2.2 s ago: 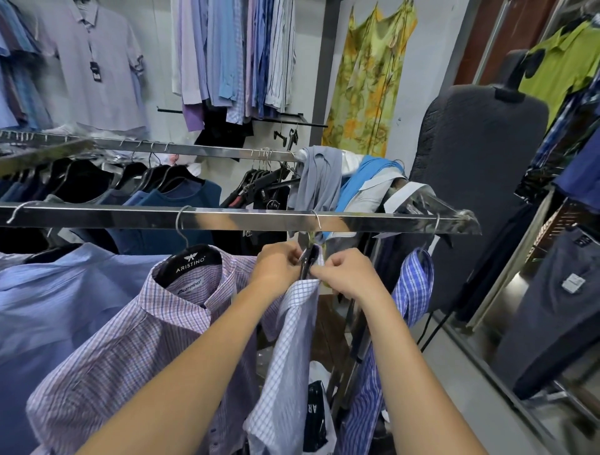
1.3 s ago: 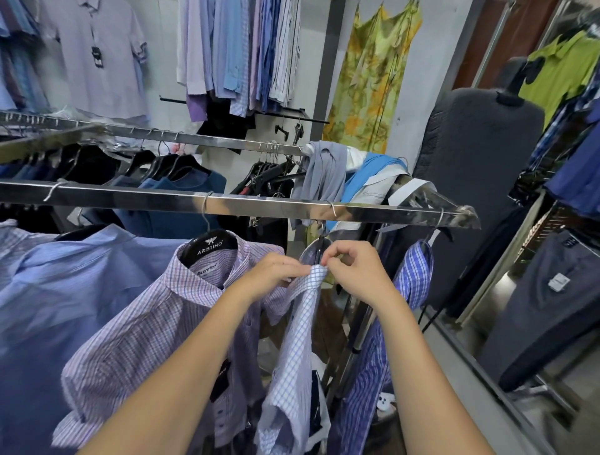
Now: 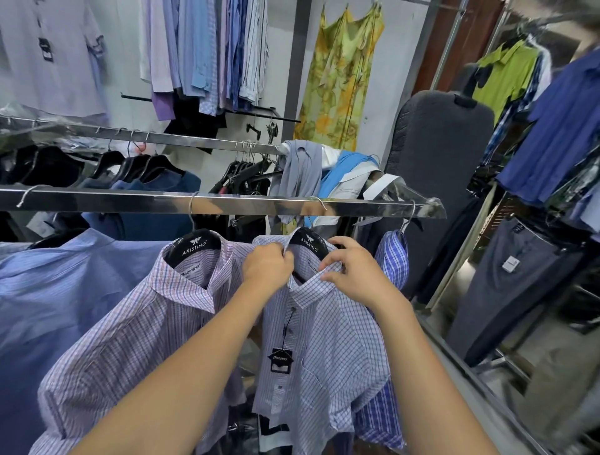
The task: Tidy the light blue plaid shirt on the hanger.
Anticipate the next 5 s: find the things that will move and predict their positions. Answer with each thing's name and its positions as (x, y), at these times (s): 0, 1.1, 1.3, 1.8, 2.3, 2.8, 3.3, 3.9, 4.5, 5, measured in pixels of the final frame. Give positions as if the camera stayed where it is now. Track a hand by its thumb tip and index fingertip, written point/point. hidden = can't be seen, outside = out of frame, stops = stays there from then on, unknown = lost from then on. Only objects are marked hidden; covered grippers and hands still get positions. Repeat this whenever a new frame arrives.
light blue plaid shirt on hanger: (319, 347) (312, 351) (312, 345) (316, 340) (299, 359) (284, 353) (281, 366) (280, 372) (280, 377) (291, 378)
left hand: (289, 251)/(281, 264) (287, 277)/(290, 275) (302, 291)/(307, 283) (298, 287)/(299, 292) (324, 305)/(314, 302) (333, 414)/(317, 387) (266, 406)/(280, 417) (272, 432)/(274, 429) outside outside
right hand: (318, 278)/(317, 273) (316, 275)/(315, 264) (313, 282)/(310, 256) (318, 283)/(330, 243) (321, 319)/(317, 309) (323, 416)/(324, 417) (335, 420)/(327, 435) (340, 415)/(335, 422) outside/(293, 446) outside

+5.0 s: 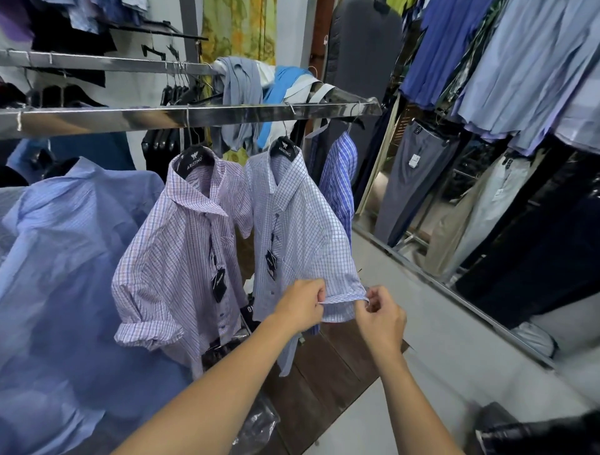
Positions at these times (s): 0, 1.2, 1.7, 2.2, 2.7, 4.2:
light blue plaid shirt on hanger: (300, 249) (300, 250) (305, 250) (302, 256) (309, 265) (297, 240)
left hand: (314, 307)/(320, 304) (317, 299)/(322, 307) (322, 280)/(314, 278) (343, 236)/(354, 233) (362, 235)/(358, 237) (267, 147)/(266, 154)
right hand: (361, 304)/(367, 305) (361, 311)/(358, 308) (371, 314)/(369, 304) (377, 314)/(370, 307) (353, 244)/(360, 263) (303, 166)/(310, 166)

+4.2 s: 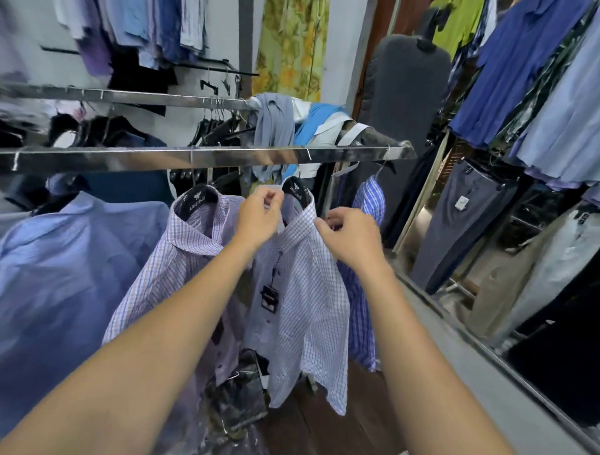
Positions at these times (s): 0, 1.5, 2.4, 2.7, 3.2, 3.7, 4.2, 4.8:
light blue plaid shirt on hanger: (300, 305) (325, 276) (330, 287) (342, 291) (350, 289) (360, 288) (354, 290) (355, 290)
left hand: (283, 195)/(283, 202) (260, 221)/(248, 207) (258, 250)/(249, 245) (253, 273)/(241, 261) (234, 313)/(244, 293) (242, 315)/(248, 324) (198, 312)/(205, 305) (180, 302)/(194, 303)
right hand: (316, 222)/(327, 221) (294, 208)/(301, 186) (254, 219)/(269, 214) (246, 231)/(258, 222) (239, 239)/(251, 234) (240, 249)/(254, 246) (242, 248)/(253, 243) (238, 243)/(258, 242)

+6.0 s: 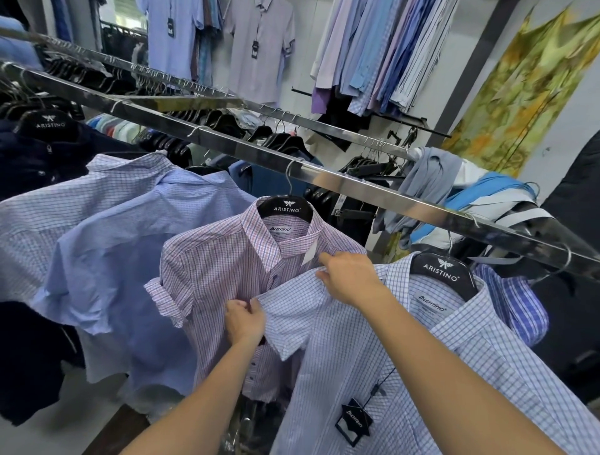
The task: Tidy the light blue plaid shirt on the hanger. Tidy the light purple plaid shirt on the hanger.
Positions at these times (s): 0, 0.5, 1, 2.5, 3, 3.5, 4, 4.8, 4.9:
light blue plaid shirt on hanger: (408, 385) (422, 386) (422, 388) (395, 331) stops
light purple plaid shirt on hanger: (248, 286) (248, 286) (236, 290) (246, 296) (252, 296) (266, 309) (268, 309) (264, 306) (260, 305)
left hand: (256, 302)/(252, 310) (320, 293)/(318, 258) (322, 289)/(308, 248) (277, 236)/(278, 226) (282, 237)/(287, 228) (292, 253)/(291, 241) (295, 255)/(292, 257) (256, 226)/(269, 227) (263, 235)/(278, 232)
right hand: (317, 268)/(324, 257) (345, 281)/(340, 275) (368, 299)/(369, 276) (295, 222)/(299, 231) (307, 242)/(301, 247) (306, 250)/(297, 245) (309, 217)/(329, 216) (312, 224)/(310, 213) (307, 226)/(304, 219)

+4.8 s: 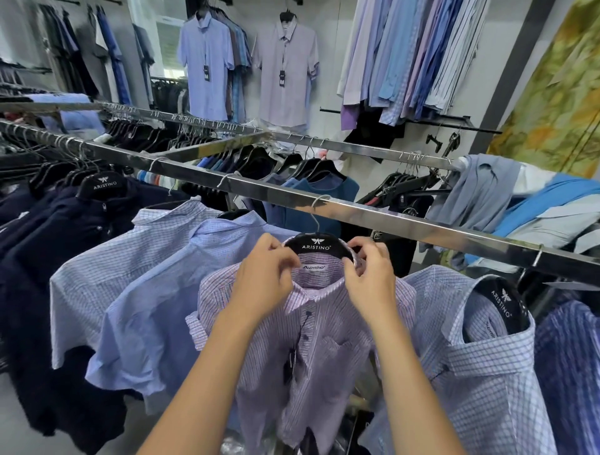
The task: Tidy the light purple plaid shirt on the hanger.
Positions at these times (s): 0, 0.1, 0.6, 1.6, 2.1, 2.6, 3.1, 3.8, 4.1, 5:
light purple plaid shirt on hanger: (305, 342) (301, 342) (300, 342) (294, 351) (297, 345) (287, 344) (286, 342) (290, 340) stops
left hand: (287, 268)/(300, 269) (295, 277)/(310, 273) (299, 286)/(299, 281) (275, 289)/(306, 278) (284, 282)/(284, 267) (293, 283)/(286, 299) (294, 287)/(265, 294) (286, 274)/(273, 271) (286, 278)/(283, 277) (301, 288)/(298, 285)
right hand: (346, 261)/(343, 250) (341, 264)/(337, 257) (321, 295)/(308, 281) (299, 306)/(306, 291) (295, 300)/(304, 295) (288, 311)/(298, 295) (298, 293)/(301, 296) (299, 288)/(305, 293) (304, 292)/(307, 295) (310, 293)/(307, 288)

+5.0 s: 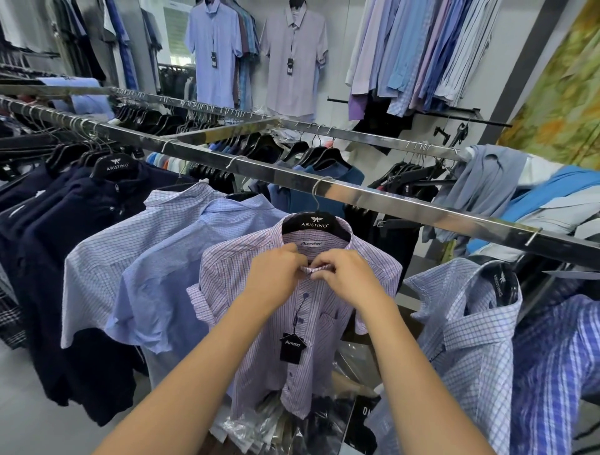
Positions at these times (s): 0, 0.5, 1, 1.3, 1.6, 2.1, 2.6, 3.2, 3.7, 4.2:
light purple plaid shirt on hanger: (295, 319) (304, 322) (301, 314) (297, 315) (297, 314) (291, 307) (282, 305) (247, 330) (245, 356) (254, 361)
left hand: (306, 268)/(303, 266) (314, 264)/(309, 263) (275, 231)/(282, 224) (281, 235)/(279, 235) (223, 266)/(224, 263) (190, 319)/(203, 298) (193, 347)/(197, 339) (161, 380)/(160, 370) (165, 442)/(151, 426) (137, 400)/(133, 407)
right hand: (315, 273)/(312, 269) (319, 258)/(324, 259) (349, 223)/(345, 222) (336, 230)/(336, 231) (249, 273)/(250, 277) (190, 323)/(201, 305) (210, 339)/(213, 337) (184, 399)/(189, 382) (190, 394)/(190, 398) (213, 386)/(213, 384)

